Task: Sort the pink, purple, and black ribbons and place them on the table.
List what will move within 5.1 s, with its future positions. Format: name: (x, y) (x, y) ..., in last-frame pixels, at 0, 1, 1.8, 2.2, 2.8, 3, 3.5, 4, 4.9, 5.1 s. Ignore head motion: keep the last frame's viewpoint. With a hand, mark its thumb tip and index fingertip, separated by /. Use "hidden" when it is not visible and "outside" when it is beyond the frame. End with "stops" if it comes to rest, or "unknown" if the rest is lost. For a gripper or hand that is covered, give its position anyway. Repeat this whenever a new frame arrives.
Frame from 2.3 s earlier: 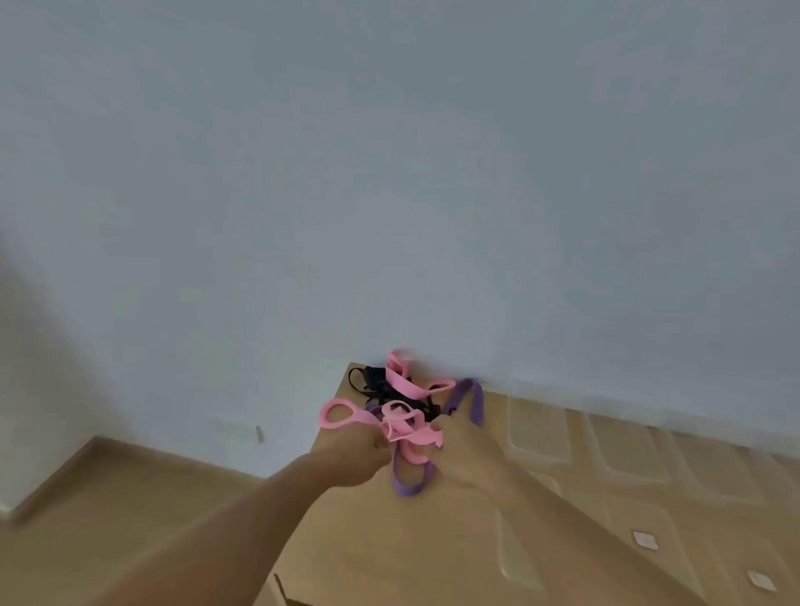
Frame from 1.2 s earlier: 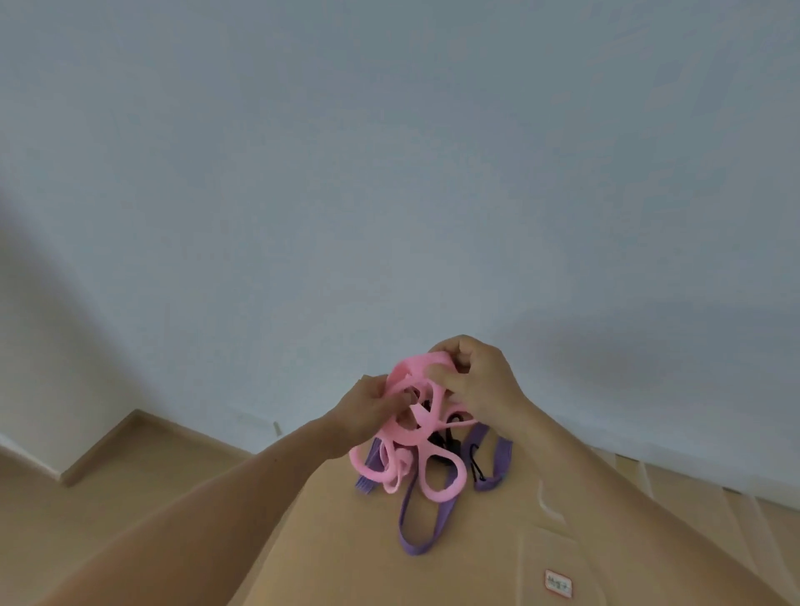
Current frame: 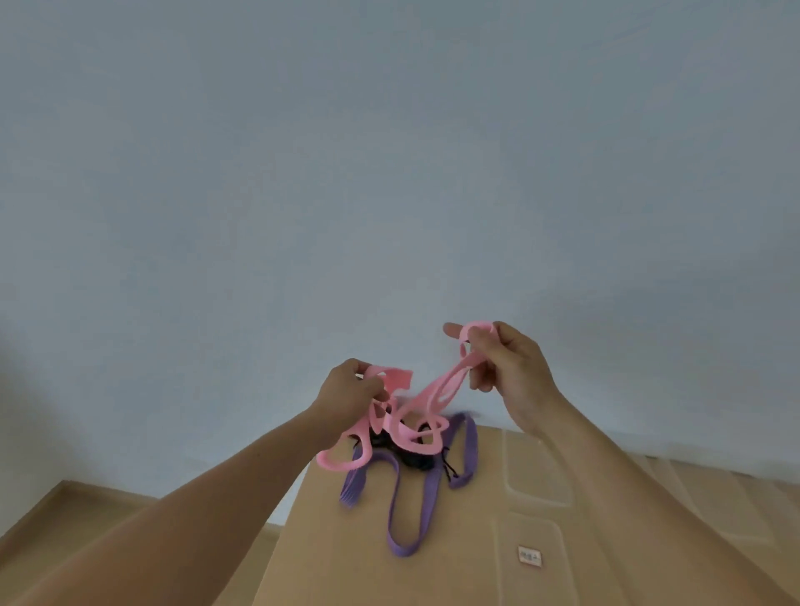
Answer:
pink figure-eight resistance band: (370, 412) (570, 583) (568, 598) (563, 588) stops
pink figure-eight resistance band: (438, 394) outside (683, 600) (696, 601) (683, 567) stops
pink figure-eight resistance band: (402, 421) (402, 421) (402, 421) (402, 421) (409, 417) (406, 418) (451, 387) (552, 414) (670, 464) (639, 482)
left hand: (379, 385)/(377, 380) (587, 569)/(570, 531) (570, 582)/(558, 520) (552, 541)/(544, 508) (419, 430)/(422, 416) (414, 438)/(418, 430) (453, 364)/(452, 370) (511, 371)/(513, 373) (651, 453)/(648, 462) (618, 456)/(620, 472)
right hand: (469, 334)/(464, 354) (718, 539)/(745, 563) (659, 593)/(657, 571) (645, 546)/(647, 531) (494, 466)/(487, 459) (473, 460)/(466, 455) (443, 405)/(479, 351) (550, 443)/(566, 470) (661, 394)/(675, 420) (643, 416)/(651, 428)

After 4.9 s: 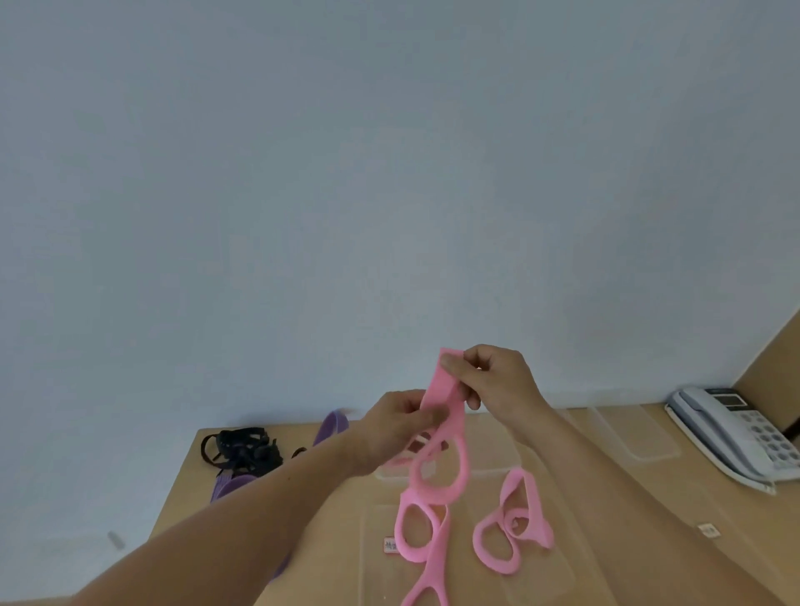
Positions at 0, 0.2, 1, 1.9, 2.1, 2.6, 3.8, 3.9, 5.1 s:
pink figure-eight resistance band: (440, 419) (427, 441) (402, 559) (394, 543) stops
purple strap with hooks: (306, 450) (306, 450) (306, 450) (299, 466) (262, 445) (282, 365) (364, 374) (417, 375) (709, 526)
left hand: (447, 412)/(451, 420) (429, 421)/(435, 435) (373, 569)/(375, 544) (294, 488)/(283, 498) (280, 391)/(285, 398) (244, 261)/(251, 265) (370, 351)/(373, 350) (429, 360)/(432, 361) (651, 524)/(647, 528)
right hand: (446, 357)/(460, 378) (442, 380)/(458, 389) (404, 518)/(407, 502) (337, 475)/(332, 457) (284, 461)/(276, 416) (260, 426)/(266, 414) (387, 358)/(395, 347) (423, 388)/(421, 380) (727, 525)/(723, 526)

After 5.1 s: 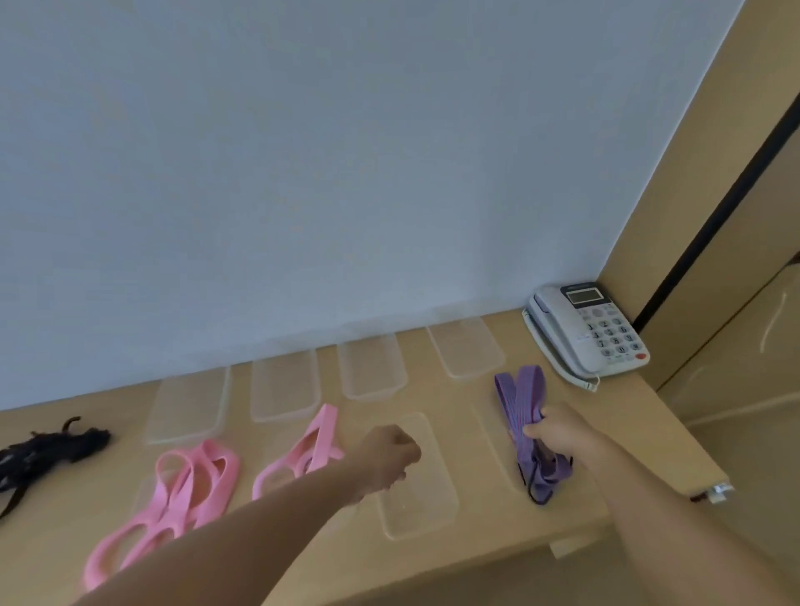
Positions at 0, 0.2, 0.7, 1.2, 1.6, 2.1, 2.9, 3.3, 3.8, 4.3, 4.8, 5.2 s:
black buckled strap: (44, 456) (44, 456) (44, 456) outside (45, 461) outside outside outside (62, 368) (346, 461) (419, 454) (403, 456)
left hand: (415, 454)/(415, 457) (405, 449)/(398, 446) (303, 440)/(305, 425) (19, 467)/(27, 450) outside/(3, 480) outside outside outside outside (263, 420)/(281, 411) (371, 460)/(375, 445) (347, 463)/(350, 446)
right hand: (528, 433)/(529, 433) (522, 439)/(527, 439) (438, 396)/(453, 368) (98, 438)/(115, 417) (11, 480)/(29, 464) outside/(8, 370) outside outside (49, 403)/(55, 407) (347, 452)/(325, 433) (430, 448)/(420, 424) (395, 476)/(421, 429)

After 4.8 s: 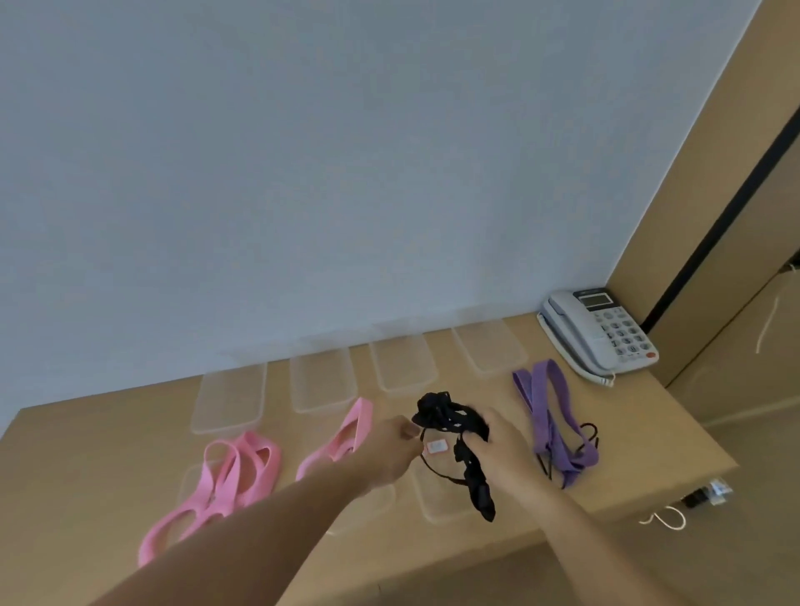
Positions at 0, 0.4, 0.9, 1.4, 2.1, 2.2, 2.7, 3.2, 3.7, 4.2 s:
black buckled strap: (458, 440) (437, 444) (443, 438) (439, 463) hidden hidden hidden hidden hidden hidden
left hand: (417, 442)/(417, 431) (395, 446)/(393, 432) (384, 459)/(385, 445) (337, 469)/(334, 445) outside outside unknown
right hand: (471, 432)/(459, 411) (433, 462)/(454, 420) (442, 473)/(447, 440) (389, 441)/(397, 412) outside outside unknown

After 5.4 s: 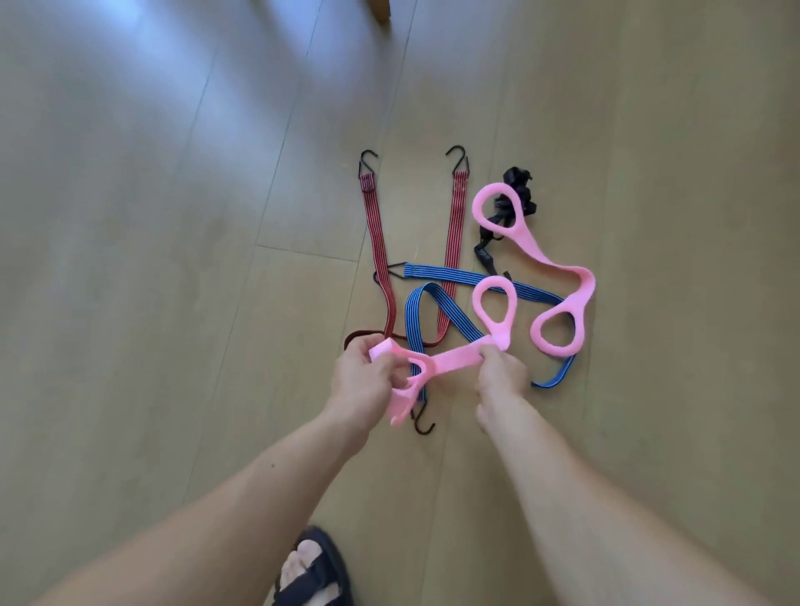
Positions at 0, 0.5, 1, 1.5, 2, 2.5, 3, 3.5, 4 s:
pink figure-eight resistance band: (392, 381) (799, 381) hidden hidden hidden hidden hidden hidden hidden

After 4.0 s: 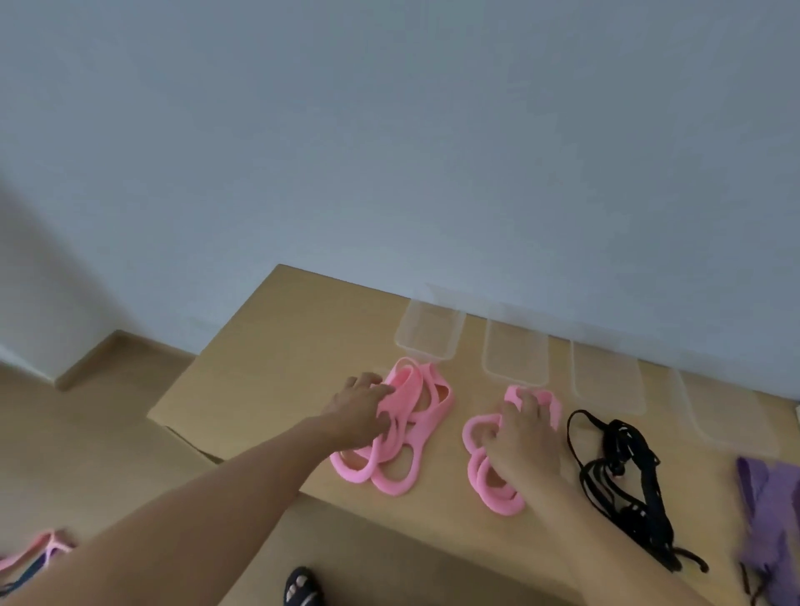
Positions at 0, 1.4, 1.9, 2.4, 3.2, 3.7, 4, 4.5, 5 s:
pink figure-eight resistance band: (15, 563) (15, 563) (15, 563) (15, 563) outside outside outside outside outside
left hand: (388, 415)/(394, 384) outside outside outside outside outside outside outside outside
right hand: (492, 423)/(498, 410) outside outside outside outside outside outside outside outside

